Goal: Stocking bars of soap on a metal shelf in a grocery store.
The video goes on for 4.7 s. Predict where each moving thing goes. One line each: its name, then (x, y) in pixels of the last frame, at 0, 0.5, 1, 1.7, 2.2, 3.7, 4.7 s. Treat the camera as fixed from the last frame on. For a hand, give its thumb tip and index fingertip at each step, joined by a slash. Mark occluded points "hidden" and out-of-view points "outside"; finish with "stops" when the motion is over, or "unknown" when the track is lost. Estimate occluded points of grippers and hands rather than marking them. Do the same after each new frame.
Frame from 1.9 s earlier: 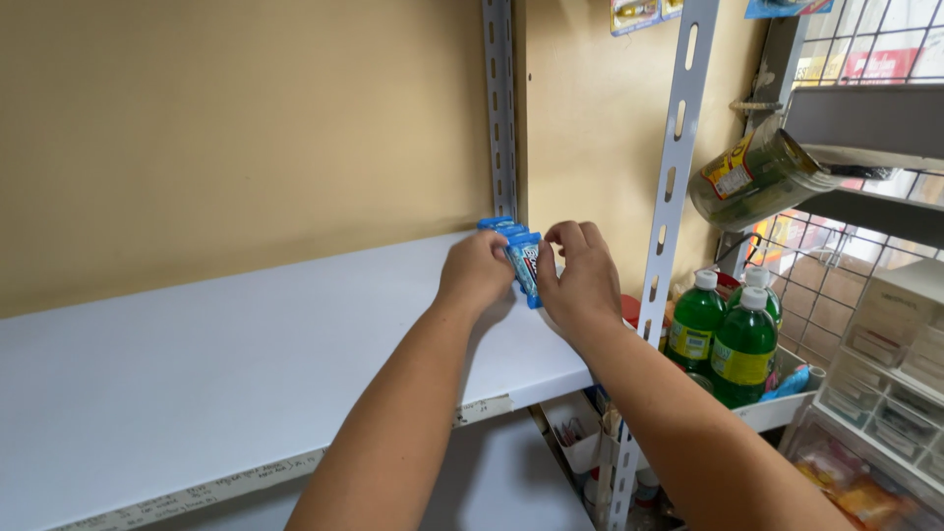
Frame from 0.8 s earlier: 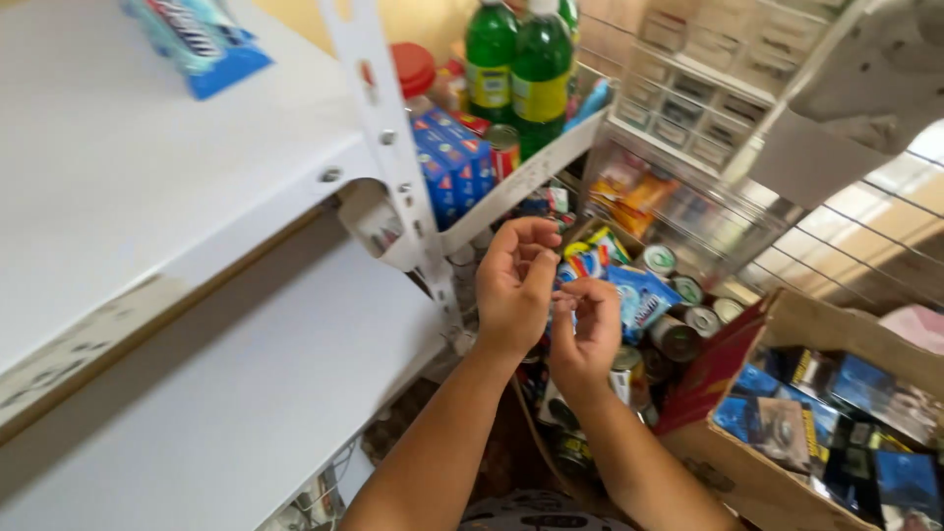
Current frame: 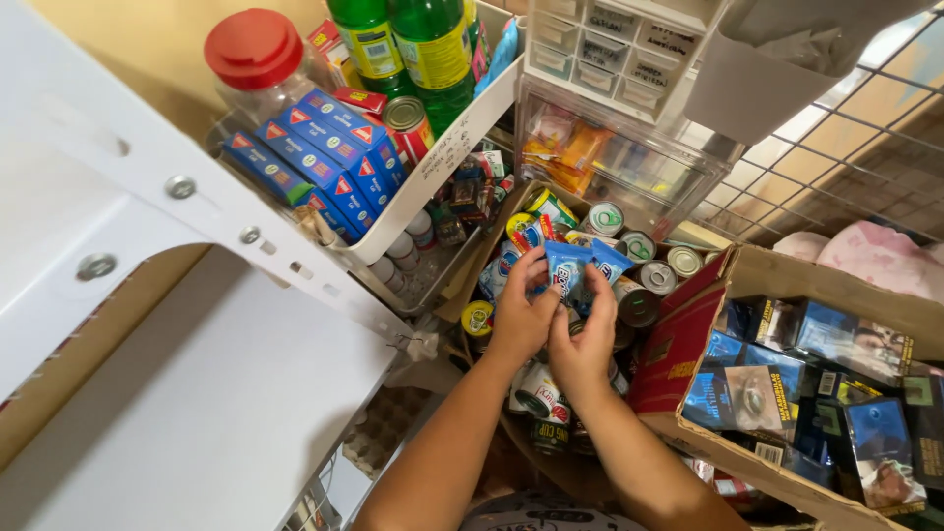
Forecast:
blue Bioderm soap pack: (566, 273) (493, 324) (437, 340) (469, 372) (472, 365) (503, 347) outside
left hand: (557, 287)/(540, 248) (479, 309)/(478, 300) (398, 342)/(399, 328) (412, 357)/(430, 376) (402, 342)/(428, 342) (443, 359)/(453, 338) outside
right hand: (561, 306)/(592, 269) (508, 312)/(506, 296) (479, 330)/(468, 323) (510, 317)/(491, 342) (516, 305)/(494, 330) (580, 301)/(547, 325) (187, 393)/(139, 305)

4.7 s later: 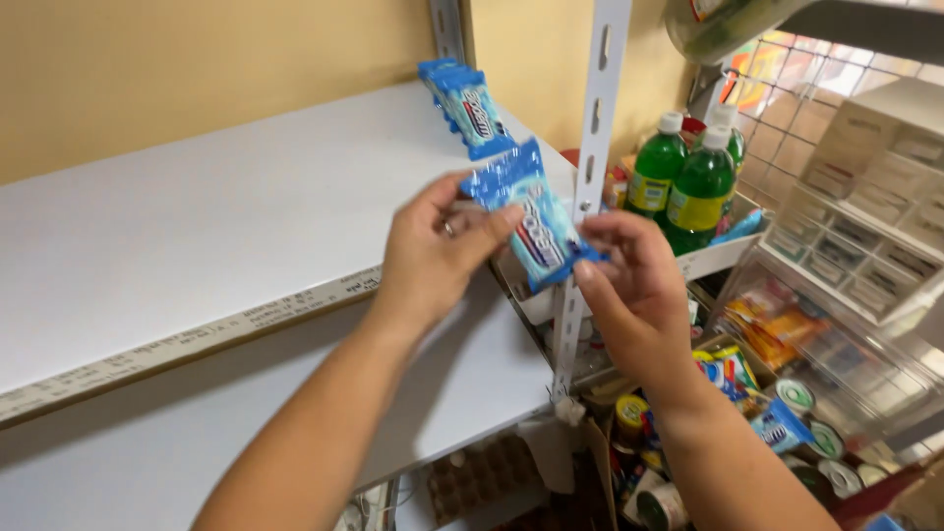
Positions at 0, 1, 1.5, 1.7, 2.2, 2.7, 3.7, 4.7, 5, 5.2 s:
blue Bioderm soap pack: (531, 218) (482, 114) (473, 120) (476, 121) (475, 122) (476, 127) (461, 140) stops
left hand: (513, 213)/(505, 187) (448, 148)/(451, 134) (451, 157)/(458, 145) (445, 163)/(460, 148) (441, 164)/(460, 148) (440, 165)/(456, 150) (429, 95)/(425, 37) (738, 375)/(742, 355) (757, 410)/(761, 397) (766, 417)/(769, 408)
right hand: (577, 269)/(592, 222) (464, 146)/(496, 124) (465, 155)/(493, 136) (466, 154)/(491, 135) (465, 154)/(489, 127) (474, 140)/(488, 123) (507, 118)/(502, 98) (742, 434)/(778, 416) (742, 448)/(805, 436) (742, 451)/(804, 439)

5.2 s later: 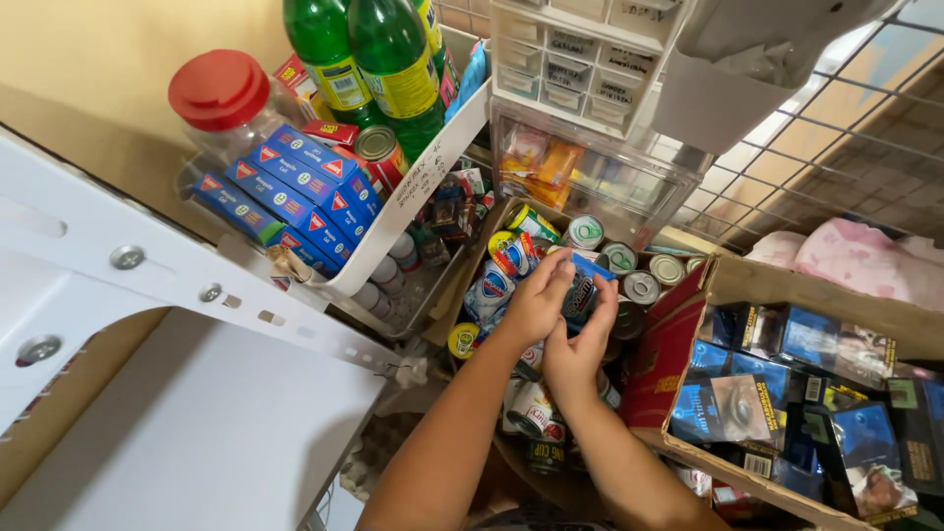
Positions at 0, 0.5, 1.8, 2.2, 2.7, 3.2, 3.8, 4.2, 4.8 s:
blue Bioderm soap pack: (584, 289) (551, 307) (353, 451) (317, 512) outside (265, 529) outside outside outside
left hand: (569, 266)/(571, 250) (520, 321)/(531, 282) (280, 463)/(343, 460) (228, 524)/(299, 513) outside outside outside outside outside
right hand: (561, 313)/(602, 276) (551, 304)/(575, 276) (391, 376)/(389, 411) (364, 420)/(359, 450) (311, 457)/(308, 490) (315, 452)/(306, 478) outside outside outside

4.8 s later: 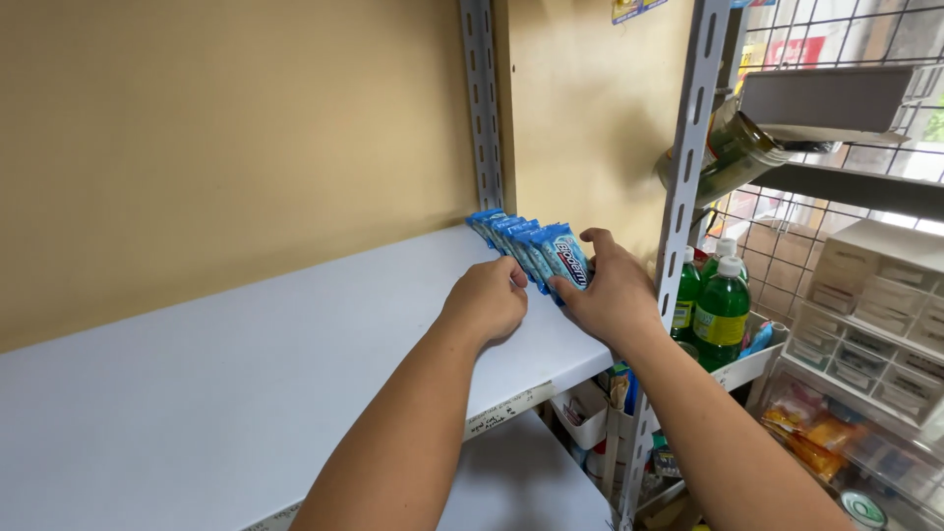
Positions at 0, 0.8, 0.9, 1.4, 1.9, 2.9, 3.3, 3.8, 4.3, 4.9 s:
blue Bioderm soap pack: (566, 261) (566, 268) (566, 269) (569, 272) (568, 271) (567, 272) (570, 273) (583, 335) stops
left hand: (521, 295)/(520, 288) (509, 295)/(510, 285) (510, 295)/(508, 285) (509, 297)/(505, 284) (550, 319)/(527, 296) (554, 322)/(532, 290) (552, 321)/(526, 290) (567, 273)/(580, 225) (713, 467)/(725, 436) outside
right hand: (557, 285)/(590, 237) (554, 297)/(592, 236) (554, 300)/(592, 236) (552, 303)/(591, 236) (548, 293)/(590, 234) (555, 298)/(580, 242) (552, 297)/(594, 233) (617, 301)/(628, 265) (870, 497)/(879, 482) outside

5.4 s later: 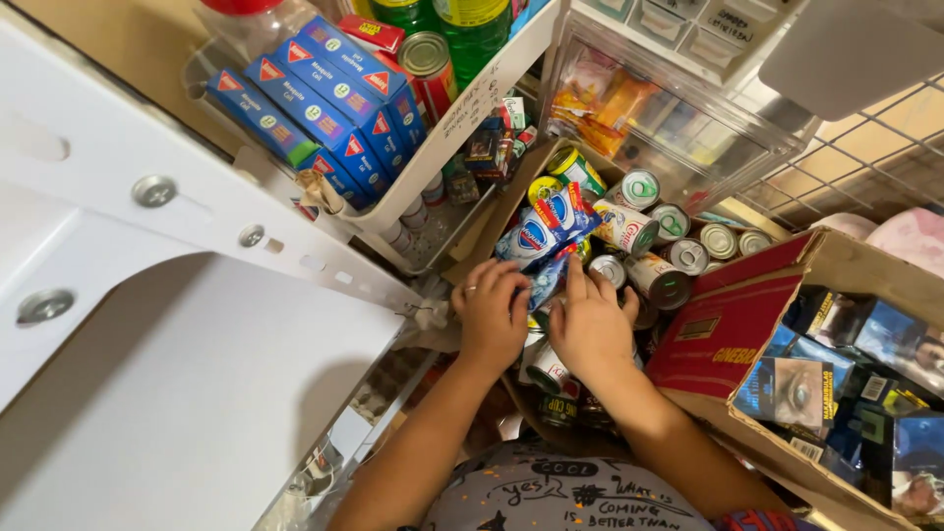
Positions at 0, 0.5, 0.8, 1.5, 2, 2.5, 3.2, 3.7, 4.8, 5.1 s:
blue, white and red Safeguard soap pack: (549, 280) (501, 342) (436, 393) (390, 408) (375, 432) (362, 469) (368, 466) (375, 468) (390, 459) (388, 471)
left hand: (526, 293)/(524, 283) (454, 339)/(454, 319) (388, 398)/(429, 371) (366, 461)/(391, 438) (352, 479)/(376, 466) (319, 495)/(342, 461) (324, 476)/(345, 437) (284, 496)/(336, 464) (364, 510)/(373, 475) (377, 523)/(396, 496)
right hand: (558, 306)/(580, 256) (536, 312)/(526, 314) (479, 352)/(475, 367) (420, 412)/(419, 391) (409, 442)/(407, 424) (388, 445)/(385, 436) (404, 419)/(381, 419) (435, 395)/(412, 411) (445, 389)/(434, 417) (438, 396)/(427, 423)

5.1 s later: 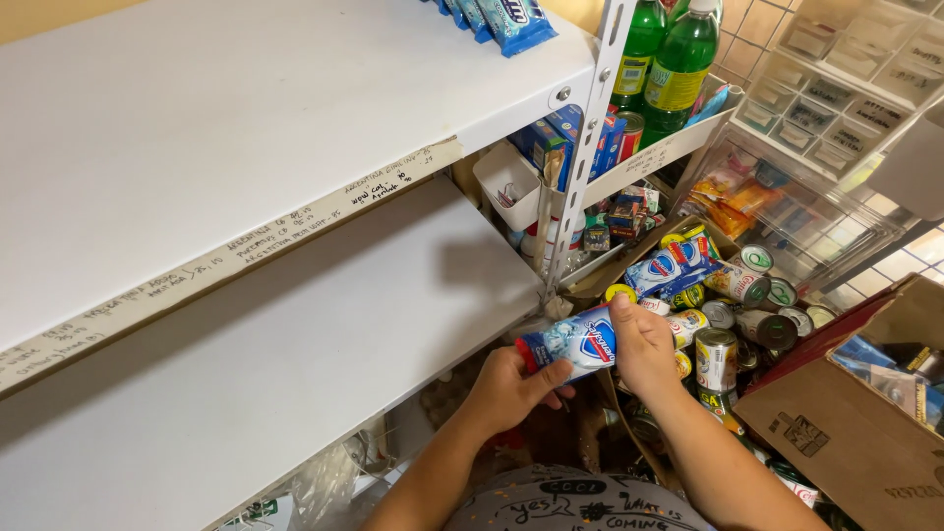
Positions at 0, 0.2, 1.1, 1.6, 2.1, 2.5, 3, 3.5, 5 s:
blue, white and red Safeguard soap pack: (571, 344) (567, 347) (533, 323) (529, 310) (379, 49) outside outside outside outside
left hand: (568, 364)/(569, 368) (563, 364)/(567, 371) (529, 347)/(526, 334) (514, 342)/(514, 311) (383, 83)/(376, 57) outside outside outside outside
right hand: (623, 298)/(600, 327) (613, 298)/(603, 335) (577, 291)/(567, 314) (551, 257)/(550, 269) (502, 49)/(498, 6) (350, 33)/outside (335, 67)/(354, 9) (331, 57)/(362, 3) (356, 12)/outside

